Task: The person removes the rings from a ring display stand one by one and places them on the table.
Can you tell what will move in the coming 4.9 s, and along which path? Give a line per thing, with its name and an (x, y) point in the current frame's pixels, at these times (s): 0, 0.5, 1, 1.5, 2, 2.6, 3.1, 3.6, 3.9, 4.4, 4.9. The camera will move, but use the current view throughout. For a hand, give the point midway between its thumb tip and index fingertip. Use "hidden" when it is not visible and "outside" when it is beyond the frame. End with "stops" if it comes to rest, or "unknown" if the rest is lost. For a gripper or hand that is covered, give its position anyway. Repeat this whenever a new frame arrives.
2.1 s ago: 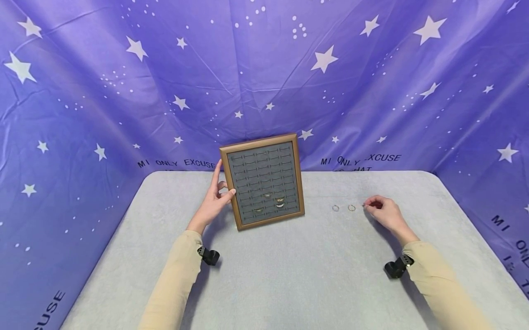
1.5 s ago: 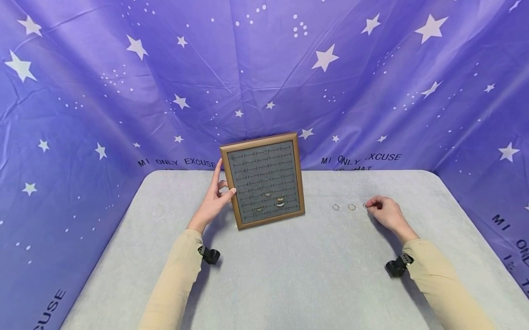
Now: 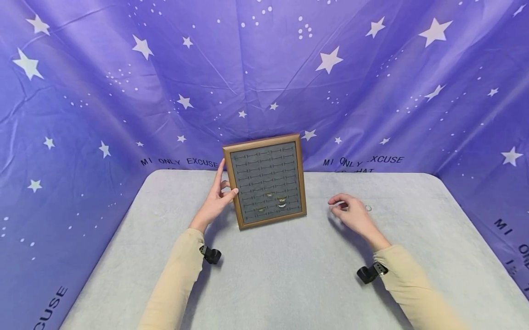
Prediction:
thin pale gold ring: (269, 194) (269, 194) (269, 194) (269, 194) (269, 194) (270, 196) (271, 197) (274, 199) (279, 200) (292, 204) (305, 208)
right hand: (335, 206) (318, 202) (298, 197) (282, 197) (274, 197) (274, 200) (275, 199) (279, 201) (284, 203) (297, 206) (310, 210)

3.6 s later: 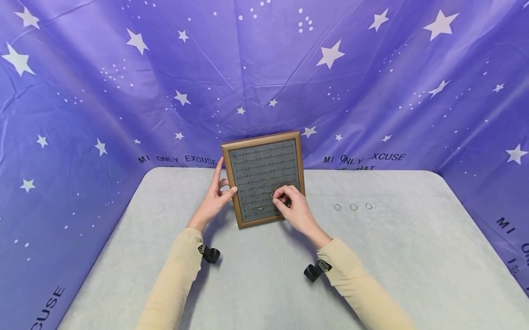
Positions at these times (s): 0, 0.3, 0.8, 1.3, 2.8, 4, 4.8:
thin pale gold ring: (274, 198) (279, 199) (291, 203) (305, 207) (340, 217) stops
right hand: (278, 200) (284, 202) (296, 205) (310, 209) (346, 217) (346, 213) (305, 203)

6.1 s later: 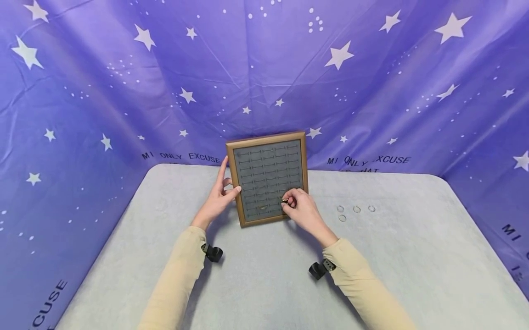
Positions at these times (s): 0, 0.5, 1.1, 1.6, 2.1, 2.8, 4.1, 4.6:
gold ring: (283, 201) (285, 202) (295, 207) (308, 207) (319, 208) (337, 210) (359, 217) (360, 219)
right hand: (288, 204) (290, 205) (300, 208) (312, 209) (324, 213) (342, 214) (364, 220) (366, 222)

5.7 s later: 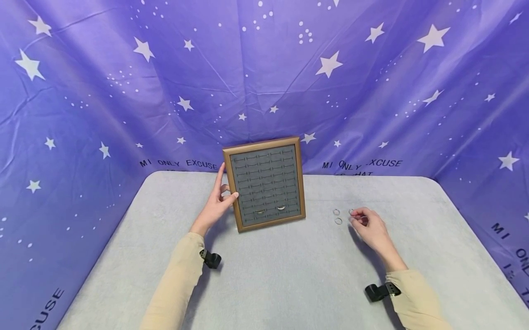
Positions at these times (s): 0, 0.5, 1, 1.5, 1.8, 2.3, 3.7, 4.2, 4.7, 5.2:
wide silver ring: (281, 208) (281, 208) (281, 208) (281, 208) (281, 208) (281, 209) (290, 215) (301, 216) (315, 216) (333, 216)
right hand: (357, 218) (332, 213) (312, 214) (298, 213) (291, 213) (286, 213) (294, 218) (305, 219) (320, 218) (337, 218)

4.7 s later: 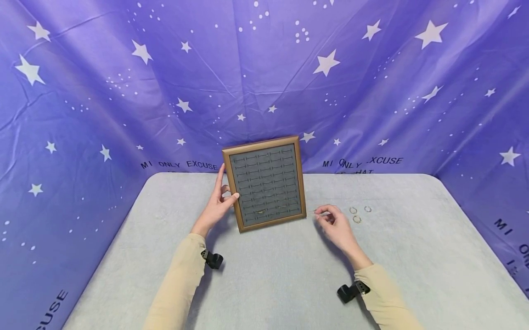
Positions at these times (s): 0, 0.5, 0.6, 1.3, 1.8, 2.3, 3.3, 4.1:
wide silver ring: (316, 214) (334, 214) (338, 215) (360, 216) (367, 217) (371, 218) (372, 218) hidden
right hand: (320, 217) (338, 217) (342, 218) (365, 218) (374, 219) (379, 221) (379, 220) (365, 205)

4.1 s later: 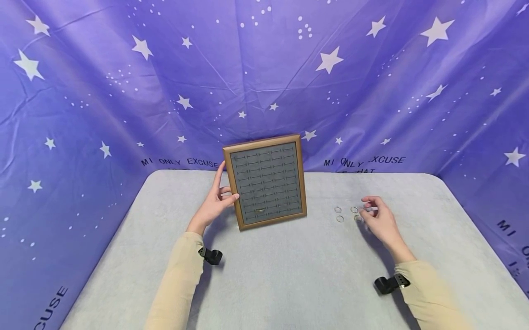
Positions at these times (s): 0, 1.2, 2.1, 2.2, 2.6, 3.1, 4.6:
slim gold ring: (261, 210) (261, 210) (261, 210) (261, 210) (261, 210) (262, 213) (285, 219)
right hand: (366, 205) (301, 210) (277, 213) (274, 213) (265, 215) (266, 216) (289, 221)

